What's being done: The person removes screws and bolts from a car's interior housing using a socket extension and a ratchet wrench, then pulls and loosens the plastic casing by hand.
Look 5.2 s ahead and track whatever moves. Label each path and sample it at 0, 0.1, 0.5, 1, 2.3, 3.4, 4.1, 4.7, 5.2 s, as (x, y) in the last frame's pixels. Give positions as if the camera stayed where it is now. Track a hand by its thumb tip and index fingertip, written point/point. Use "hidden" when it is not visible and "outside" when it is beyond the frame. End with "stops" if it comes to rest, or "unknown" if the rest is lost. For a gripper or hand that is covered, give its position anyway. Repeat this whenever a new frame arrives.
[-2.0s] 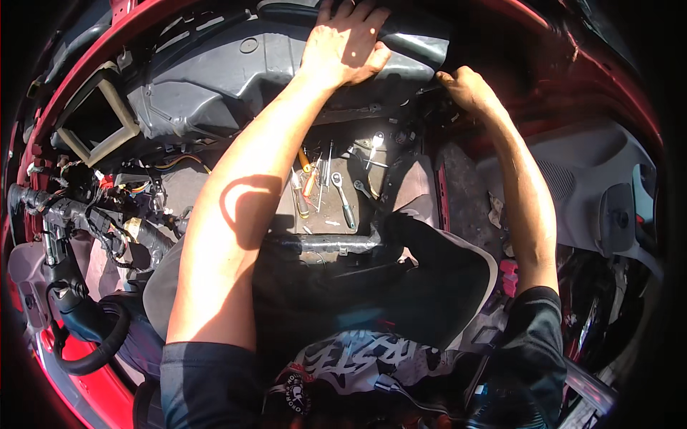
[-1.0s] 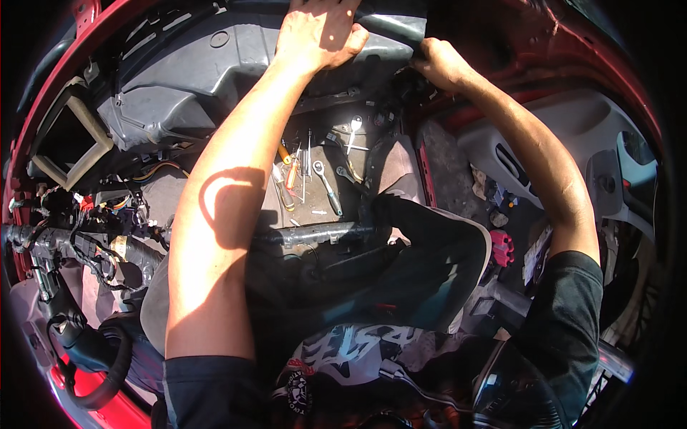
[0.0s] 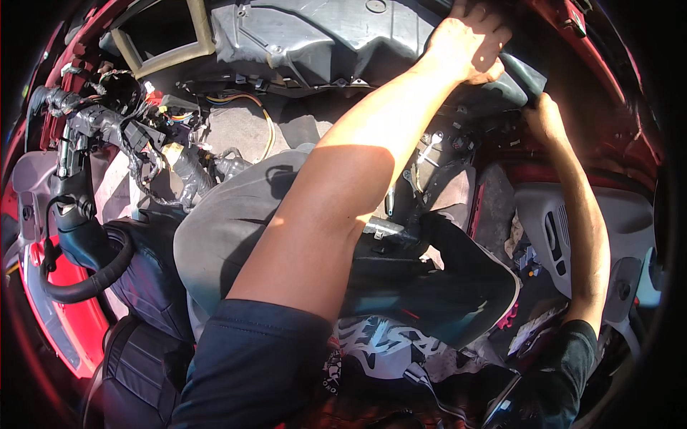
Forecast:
dark grey plastic housing: (360, 45) (360, 47) (390, 82) stops
steel socket extension: hidden hidden hidden hidden (492, 153) (359, 102) (328, 83) (315, 58) (315, 59)
small chrome ratchet wrench: (412, 185) (412, 185) (412, 185) (412, 185) (412, 185) (412, 185) (411, 180) (435, 175) (411, 169)
left hand: (498, 50)/(503, 27) (493, 56)/(496, 32) (345, 268)/(350, 256) (352, 237)/(370, 208) (346, 245)/(364, 211) (352, 122)/(360, 117) (329, 97)/(333, 90) (334, 65)/(330, 57) (334, 64)/(326, 58)
right hand: (525, 107)/(531, 103) (523, 104)/(532, 101) (528, 98)/(530, 91) (511, 93)/(516, 83) (486, 105)/(483, 112) (367, 80)/(369, 69) (409, 186)/(410, 181) (429, 185)/(430, 170) (408, 179)/(409, 163)

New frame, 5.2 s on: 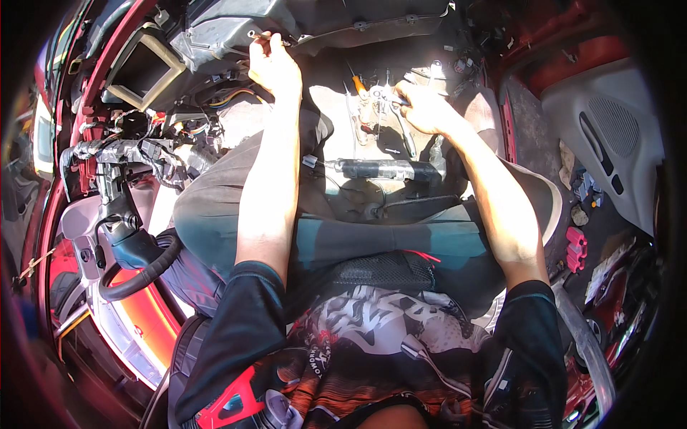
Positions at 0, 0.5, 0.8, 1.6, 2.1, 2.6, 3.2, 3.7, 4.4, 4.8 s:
steel socket extension: (261, 38) (263, 30) (264, 31) (253, 38) (266, 34) (304, 22) (344, 13) (328, 19) (312, 24) (313, 20)
small chrome ratchet wrench: (403, 99) (383, 89) (381, 92) (376, 103) (372, 62) (321, 43) (265, 30) (258, 32) (253, 23) (252, 21)
left hand: (278, 34)/(271, 33) (283, 31)/(274, 35) (282, 32)/(273, 36) (275, 36)/(265, 42) (278, 38)/(271, 38) (299, 33)/(288, 31) (360, 43)/(352, 40) (334, 27)/(333, 23) (330, 29)/(328, 28) (337, 29)/(331, 32)
right hand: (402, 109)/(400, 94) (377, 93)/(387, 96) (376, 85)/(393, 103) (379, 110)/(386, 103) (355, 74)/(364, 67) (274, 17)/outside (303, 13)/(312, 3) (296, 12)/(306, 0) (293, 8)/outside (285, 5)/outside

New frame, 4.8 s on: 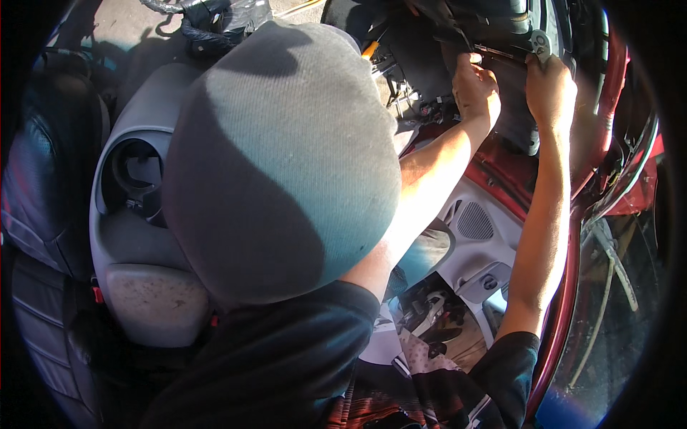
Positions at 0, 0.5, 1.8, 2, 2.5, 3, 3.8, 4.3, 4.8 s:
steel socket extension: (496, 53) (492, 49) hidden hidden hidden (430, 76) (498, 63) (500, 64) (507, 60)
small chrome ratchet wrench: (542, 51) (538, 44) (338, 111) hidden hidden hidden hidden hidden hidden
large ratchet wrench with teal grip: (358, 120) (358, 120) (358, 120) (369, 117) (383, 107) (447, 122) (544, 90) (546, 98) hidden
left hand: (484, 69)/(473, 56) (461, 67)/(458, 63) (338, 86)/(329, 80) (366, 76)/(356, 67) (369, 64)/(361, 56) (434, 80)/(432, 78) (487, 68)/(491, 76) (486, 84)/(484, 65) (531, 65)/(537, 51)
right hand: (528, 50)/(537, 64) (521, 47)/(530, 55) (346, 120)/(345, 120) (351, 124)/(357, 124) (359, 112)/(361, 108) (420, 110)/(413, 104) (530, 71)/(532, 77) (530, 75)/(533, 75) (560, 96)/(567, 84)

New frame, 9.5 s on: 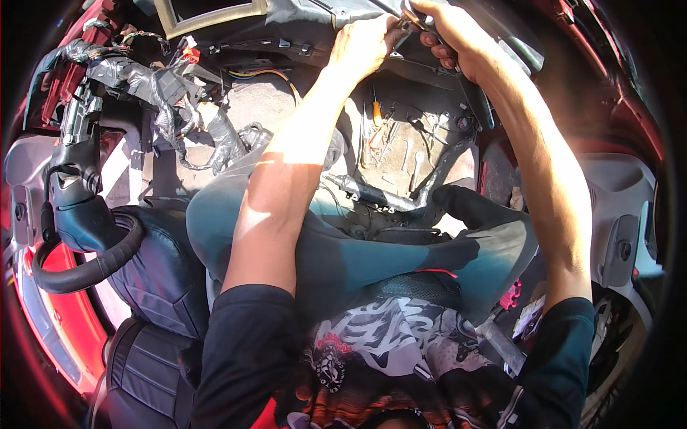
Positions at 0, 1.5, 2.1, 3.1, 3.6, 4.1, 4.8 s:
dark grey plastic housing: (338, 19) (338, 19) (338, 19) (338, 19) (338, 19) (468, 44) (478, 56)
steel socket extension: (401, 32) (384, 39) (396, 36) (393, 59) hidden hidden hidden
large ratchet wrench with teal grip: (456, 62) (419, 20) (437, 22) (429, 69) (425, 164) (420, 169) (420, 169)
left hand: (402, 27)/(392, 19) (336, 77)/(335, 54) (359, 118)/(358, 109) (388, 61)/(387, 52) (378, 54)/(363, 45) (366, 69)/(355, 66) (517, 49)/(522, 36)
right hand: (448, 8)/(430, 15) (396, 14)/(395, 11) (404, 18)/(401, 14) (408, 54)/(408, 49) (420, 160)/(420, 161) (469, 79)/(471, 81) (477, 72)/(475, 72)

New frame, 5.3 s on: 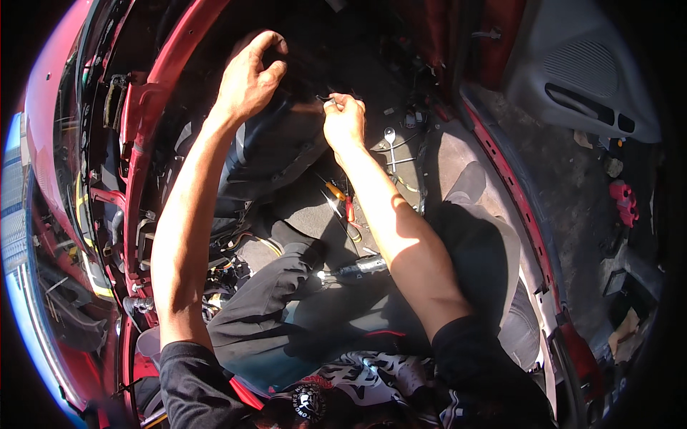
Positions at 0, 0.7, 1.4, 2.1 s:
dark grey plastic housing: (263, 145) (213, 154) (207, 162) (195, 176)
left hand: (280, 62)/(280, 45) (273, 81)/(274, 68) (317, 108)/(310, 102) (325, 98)/(311, 95)
right hand: (327, 105)/(331, 99) (332, 118)/(332, 114) (346, 95)/(351, 100) (342, 91)/(355, 93)

